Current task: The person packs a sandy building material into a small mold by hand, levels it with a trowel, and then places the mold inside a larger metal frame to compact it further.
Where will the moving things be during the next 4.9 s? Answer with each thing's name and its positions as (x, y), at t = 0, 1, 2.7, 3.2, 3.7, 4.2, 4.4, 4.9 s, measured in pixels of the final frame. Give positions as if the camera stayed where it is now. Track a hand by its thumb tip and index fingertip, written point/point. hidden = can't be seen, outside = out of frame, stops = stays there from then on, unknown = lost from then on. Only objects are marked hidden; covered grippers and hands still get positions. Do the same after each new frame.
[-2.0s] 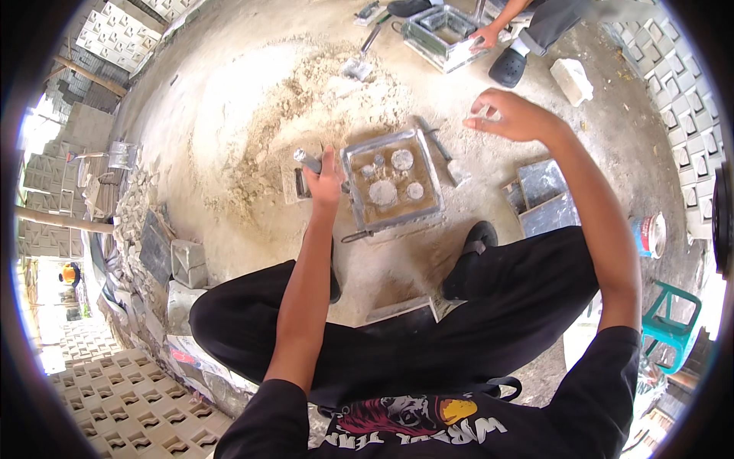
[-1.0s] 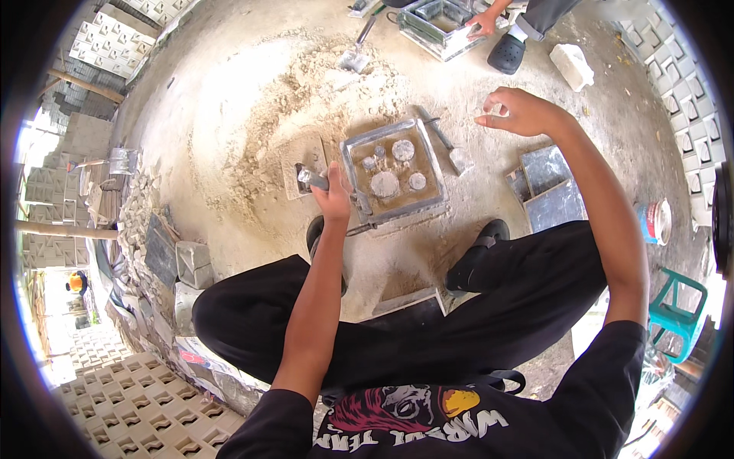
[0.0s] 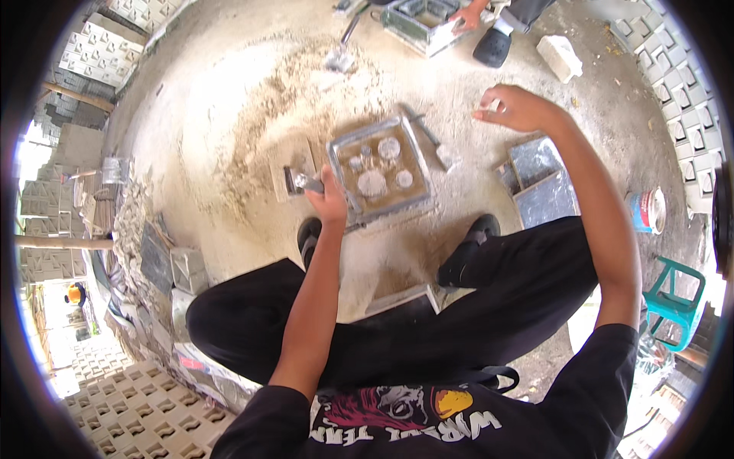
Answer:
metal hand tamper: (325, 190) (321, 177) (362, 169) (360, 171) (370, 166) (339, 171) (338, 163) (330, 165)
left hand: (328, 165)/(331, 185) (315, 147)/(320, 163) (356, 197)/(359, 208) (353, 198)/(355, 209) stops
right hand: (478, 119)/(491, 110) (477, 118)/(490, 113) (343, 167)/(354, 183) (340, 171)/(349, 185) (348, 162)/(359, 180) (324, 180)/(336, 178) (323, 169)/(336, 169) (309, 166)/(323, 168)

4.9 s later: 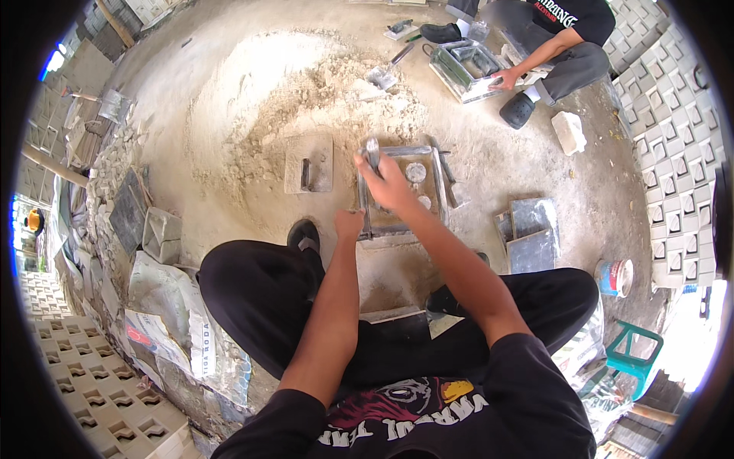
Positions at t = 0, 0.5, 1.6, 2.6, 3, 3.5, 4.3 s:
metal hand tamper: (375, 169) (398, 191) (385, 201) (430, 196) (434, 203) (428, 184) (430, 171)
right hand: (357, 163)/(366, 169) (376, 174)/(381, 190) (366, 195)/(372, 205) (409, 192)/(415, 201) (416, 201)/(419, 199) (413, 177)/(414, 182) (417, 151)/(417, 168)

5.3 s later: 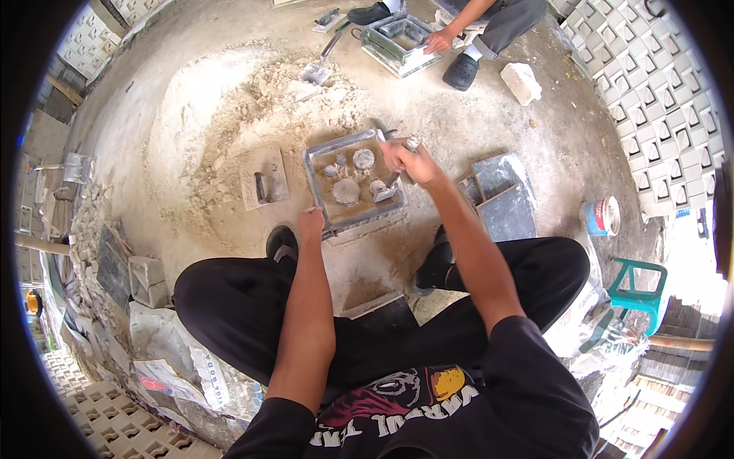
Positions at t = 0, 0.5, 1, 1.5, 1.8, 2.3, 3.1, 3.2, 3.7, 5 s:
metal hand tamper: (399, 168) (409, 170) (409, 159) (391, 149) (391, 152) (365, 147) (386, 143) (387, 150) (371, 153) (333, 155)
right hand: (390, 145)/(396, 159) (399, 142)/(405, 160) (397, 133)/(397, 139) (387, 116)/(386, 136) (380, 127)/(379, 144) (347, 123)/(355, 138) (378, 115)/(379, 136) (375, 118)/(375, 139) (356, 122)/(354, 138) (316, 137)/(318, 143)

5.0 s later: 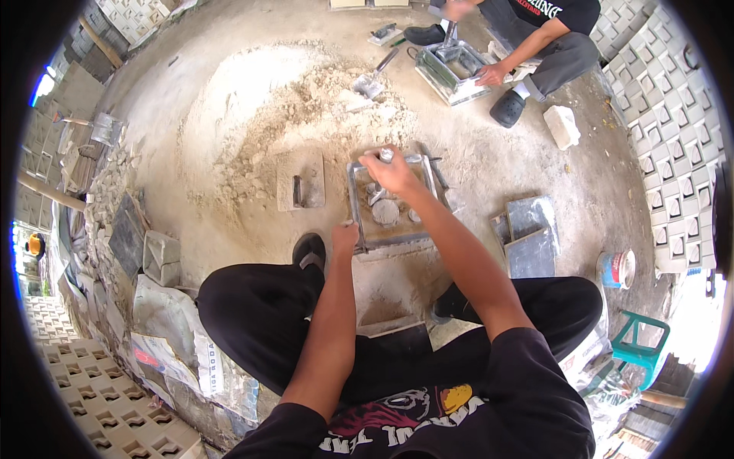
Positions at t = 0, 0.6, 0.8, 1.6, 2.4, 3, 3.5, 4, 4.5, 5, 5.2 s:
metal hand tamper: (382, 174) (414, 169) (409, 160) (405, 167) (409, 173) (416, 181) (446, 177) (431, 156) (420, 147) (408, 155) (414, 158)
right hand: (368, 153)/(368, 159) (411, 143)/(407, 155) (403, 131)/(403, 154) (392, 137)/(391, 156) (402, 141)/(403, 164) (402, 170)/(405, 174) (448, 142)/(443, 164) (435, 120)/(430, 140) (427, 109)/(422, 127) (405, 127)/(407, 141) (412, 129)/(413, 144)

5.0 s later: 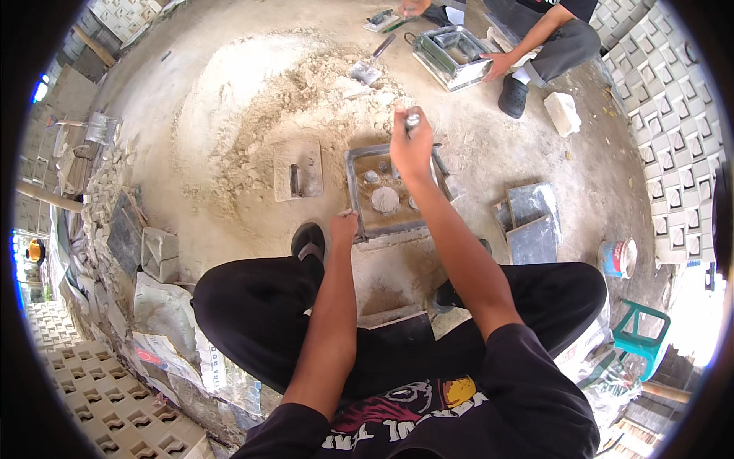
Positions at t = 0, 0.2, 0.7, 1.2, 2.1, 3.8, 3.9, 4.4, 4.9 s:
metal hand tamper: (405, 141) (411, 144) (411, 153) (391, 130) (392, 119) (416, 127) (410, 132) (370, 138) (372, 141)
right hand: (401, 112)/(403, 126) (408, 114)/(410, 129) (410, 117)/(412, 142) (384, 87)/(385, 107) (377, 94)/(376, 107) (411, 99)/(411, 112) (400, 103)/(401, 116) (358, 119)/(364, 132) (358, 121)/(366, 136)

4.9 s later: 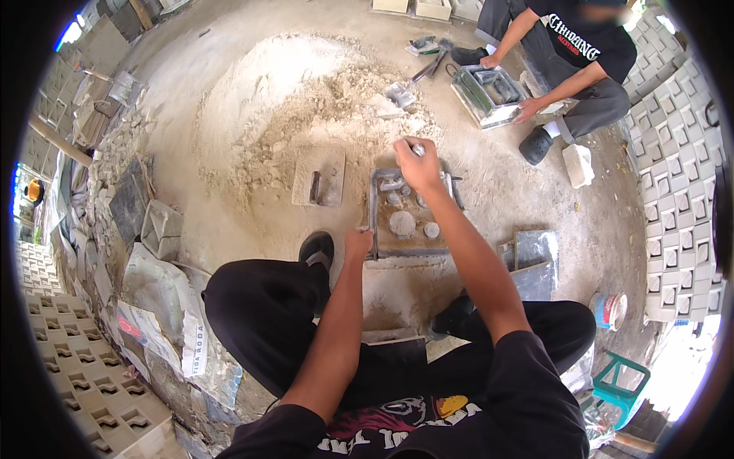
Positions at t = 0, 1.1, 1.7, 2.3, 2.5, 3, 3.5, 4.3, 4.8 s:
metal hand tamper: (406, 166) (417, 191) (425, 191) (403, 182) (413, 184) (402, 171) (407, 169) (408, 184) (411, 193)
right hand: (397, 145)/(402, 161) (422, 161)/(423, 176) (427, 161)/(425, 177) (404, 147)/(405, 162) (418, 145)/(415, 164) (399, 134)/(397, 147) (412, 121)/(407, 151) (402, 152)/(403, 175) (409, 162)/(410, 182)

